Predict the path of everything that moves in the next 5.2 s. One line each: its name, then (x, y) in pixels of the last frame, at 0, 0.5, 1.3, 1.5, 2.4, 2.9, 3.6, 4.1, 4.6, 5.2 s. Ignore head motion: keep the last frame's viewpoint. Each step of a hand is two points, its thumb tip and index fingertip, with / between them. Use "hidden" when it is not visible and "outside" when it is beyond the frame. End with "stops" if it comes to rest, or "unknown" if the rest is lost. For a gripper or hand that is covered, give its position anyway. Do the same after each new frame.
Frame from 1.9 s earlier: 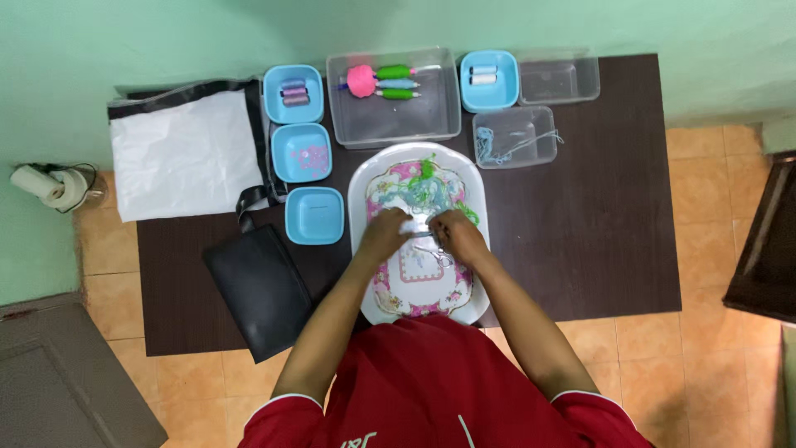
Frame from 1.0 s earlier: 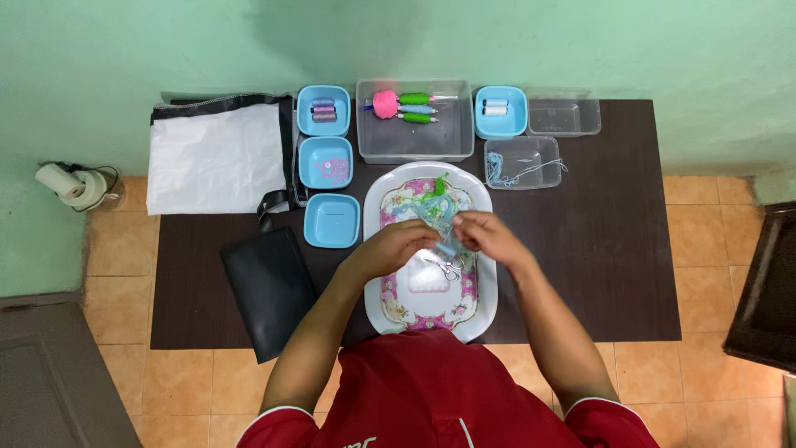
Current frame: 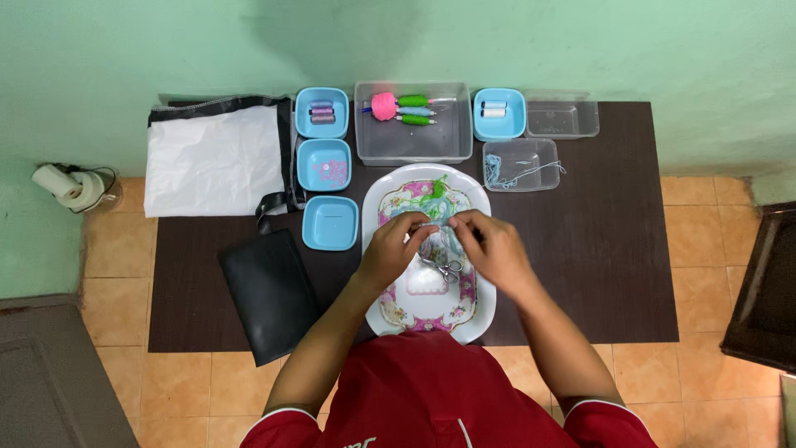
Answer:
stick wound with light blue yarn: (445, 225) (450, 239) (448, 243) (448, 232) (445, 209) (443, 234) (432, 216) (426, 229) (428, 243) (416, 235)
left hand: (433, 231)/(425, 220) (426, 225)/(435, 225) (426, 231)/(432, 225) (425, 233)/(429, 222) (419, 220)/(419, 209) (419, 226)/(421, 216) (407, 218)/(409, 208) (402, 221)/(405, 213) (404, 226)/(411, 223) (398, 215)/(406, 208)
right hand: (457, 226)/(457, 222) (447, 238)/(439, 227) (440, 240)/(434, 242) (464, 208)/(462, 225) (434, 237)/(431, 230) (443, 214)/(442, 222) (443, 234)/(435, 234) (446, 211)/(441, 219) stops

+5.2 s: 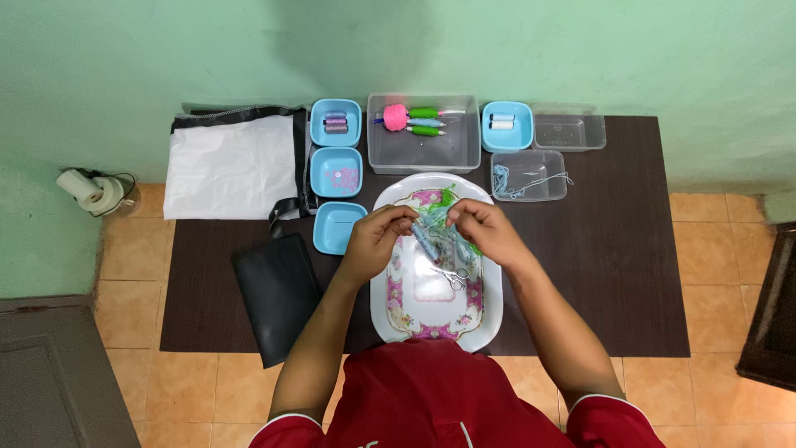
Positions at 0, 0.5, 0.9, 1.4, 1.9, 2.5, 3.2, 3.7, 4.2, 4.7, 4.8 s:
stick wound with light blue yarn: (424, 241) (417, 228) (416, 224) (411, 222) (411, 224) (411, 222) (425, 214) (431, 232) (435, 213) (443, 206) (445, 216)
loose light blue yarn: (445, 234) (443, 218) (447, 222) (446, 220) (434, 218) (436, 220) (438, 227) (439, 222) (429, 230) (444, 222) (444, 226)
left hand: (408, 222)/(415, 215) (401, 208)/(411, 198) (401, 204)/(407, 193) (396, 205)/(401, 193) (396, 206)/(400, 194) (393, 208)/(395, 196) (404, 212)/(402, 205) (408, 218)/(412, 212) (408, 206)/(410, 200) (421, 219)/(416, 210) (418, 217)/(416, 209)
right hand: (453, 215)/(447, 223) (429, 246)/(422, 247) (418, 267)/(410, 267) (430, 248)/(422, 250) (449, 222)/(440, 228) (454, 223)/(444, 230) (454, 216)/(443, 222) (448, 219)/(444, 230) (439, 228)/(432, 229) (430, 244)/(426, 238) (429, 241)/(422, 239)

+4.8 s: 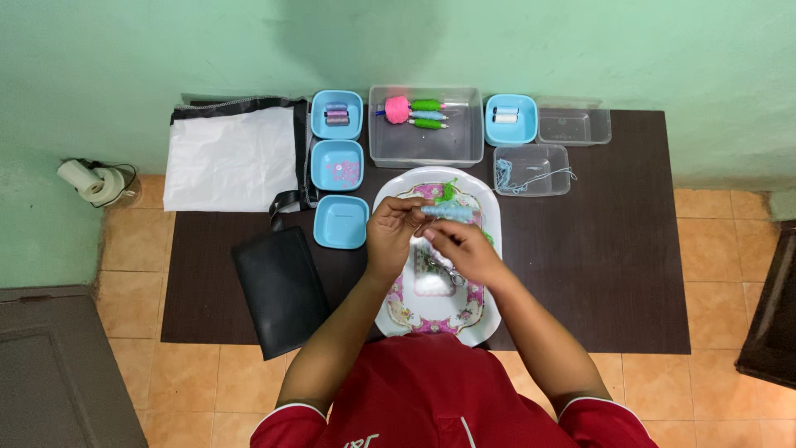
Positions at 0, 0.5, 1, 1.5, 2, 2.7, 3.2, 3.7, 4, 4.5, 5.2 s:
stick wound with light blue yarn: (446, 213) (440, 212) (447, 222) (446, 229) (421, 234) (427, 211) (427, 224) (432, 237) (422, 219) (425, 228) (427, 228)
loose light blue yarn: (445, 223) (441, 227) (449, 209) (454, 241) (454, 216) (447, 235) (449, 218) (450, 250) (453, 218) (453, 245) (454, 238)
left hand: (419, 214)/(417, 205) (424, 220)/(423, 211) (418, 217)/(423, 211) (427, 219)/(430, 208) (416, 201)/(431, 203) (428, 220)/(426, 203) (427, 232)/(427, 216) (427, 246)/(432, 234) (418, 226)/(413, 204) (416, 223)/(427, 189) (420, 221)/(428, 202)
right hand: (431, 238)/(423, 235) (451, 216)/(457, 210) (436, 231)/(431, 223) (447, 207)/(441, 218) (429, 235)/(427, 228) (453, 224)/(450, 223) (447, 249)/(442, 243) (444, 235)/(439, 226) (427, 257)/(430, 252) (445, 221)/(442, 217) (456, 211)/(453, 207)

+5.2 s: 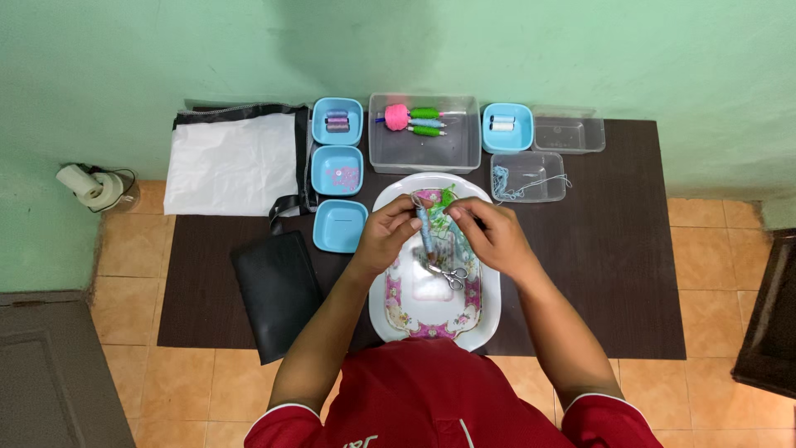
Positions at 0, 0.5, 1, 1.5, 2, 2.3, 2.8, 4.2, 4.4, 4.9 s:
stick wound with light blue yarn: (425, 230) (425, 218) (429, 220) (433, 237) (440, 232) (445, 225) (436, 221) (415, 210) (426, 212) (425, 206)
loose light blue yarn: (453, 240) (451, 225) (453, 221) (454, 249) (429, 254) (434, 254) (438, 249) (454, 233) (446, 232) (431, 251)
left hand: (419, 223)/(427, 205) (416, 216)/(417, 199) (416, 214)/(421, 203) (426, 231)/(432, 198) (433, 219)/(443, 200) (428, 216)/(436, 193) (423, 211)/(433, 203) (415, 224)/(409, 208) (422, 227)/(420, 206) (411, 211)/(423, 205)
right hand: (455, 214)/(452, 210) (423, 255)/(422, 250) (429, 235)/(424, 226) (447, 220)/(447, 215) (445, 210)/(449, 207) (453, 209)/(453, 207) (441, 210)/(444, 207) (437, 250)/(446, 212) (425, 236)/(430, 189) (452, 225)/(441, 231)

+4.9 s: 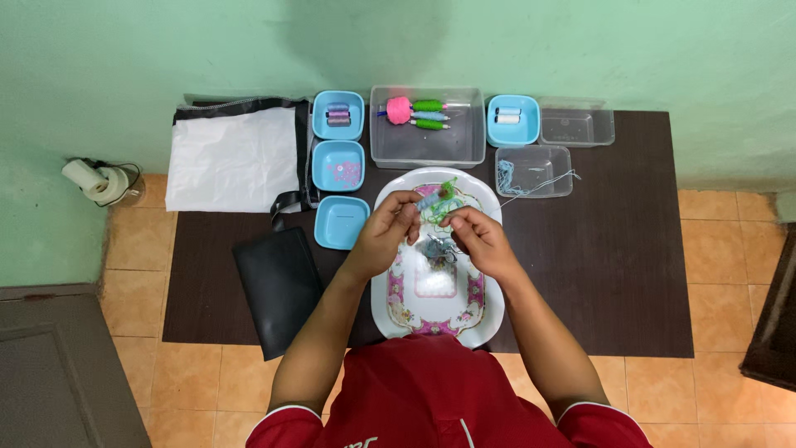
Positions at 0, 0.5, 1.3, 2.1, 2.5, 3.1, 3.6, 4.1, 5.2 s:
stick wound with light blue yarn: (427, 203) (426, 210) (439, 193) (437, 192) (442, 210) (440, 216) (440, 197) stops
loose light blue yarn: (434, 248) (438, 250) (435, 254) (448, 216) (468, 223) (463, 252) (452, 235) (450, 223) (455, 225)
left hand: (412, 208)/(424, 201) (420, 205)/(439, 212) (431, 202)/(433, 187) (430, 195)/(430, 183) (434, 210)/(438, 194) (430, 218)/(433, 202) (431, 201)/(433, 186) (427, 195)/(429, 183) (425, 197)/(429, 184)
right hand: (455, 221)/(444, 227) (447, 214)/(436, 214) (440, 218)/(438, 210) (433, 236)/(435, 227) (480, 189)/(473, 189) (469, 211)/(468, 205) (450, 232)/(450, 225) (441, 232)/(441, 227) (443, 236)/(445, 232)

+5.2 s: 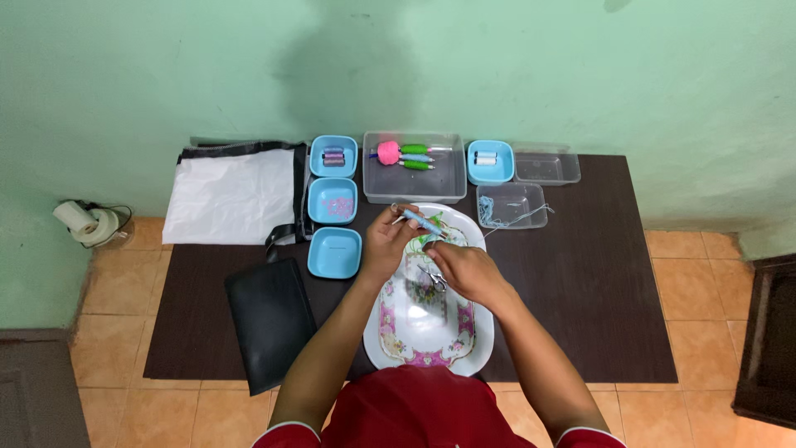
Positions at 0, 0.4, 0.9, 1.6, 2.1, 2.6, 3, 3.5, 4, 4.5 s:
loose light blue yarn: (442, 246) (450, 258) (449, 261) (447, 256) (439, 239) (449, 261) (450, 259) (452, 263) (451, 252) (444, 244)
right hand: (431, 256)/(432, 254) (444, 233)/(444, 229) (440, 238)/(441, 234) (448, 226)/(445, 222) (427, 254)/(430, 248) (439, 226)/(437, 222) (453, 229)/(441, 229) (441, 238)/(441, 238) (449, 326)/(457, 328) (424, 267)/(420, 256)

